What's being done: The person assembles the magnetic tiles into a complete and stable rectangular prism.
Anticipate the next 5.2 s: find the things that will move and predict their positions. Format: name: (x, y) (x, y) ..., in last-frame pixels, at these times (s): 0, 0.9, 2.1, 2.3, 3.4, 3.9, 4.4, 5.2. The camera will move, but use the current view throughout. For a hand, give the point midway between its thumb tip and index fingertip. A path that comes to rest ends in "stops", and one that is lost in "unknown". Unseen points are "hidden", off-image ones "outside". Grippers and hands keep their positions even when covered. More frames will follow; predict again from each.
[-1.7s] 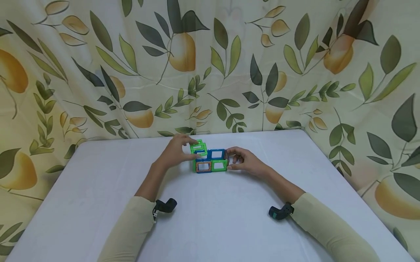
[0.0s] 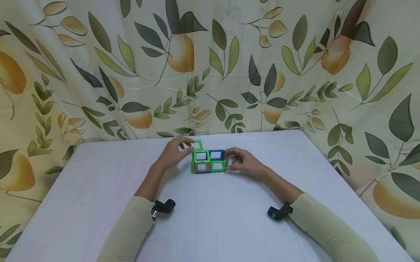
green square magnetic tile: (196, 145) (196, 145) (194, 144) (196, 144) (209, 142) (213, 146) (216, 149) (218, 154)
left hand: (201, 145) (195, 145) (201, 145) (202, 144) (215, 143) (219, 147) (222, 150) (224, 155)

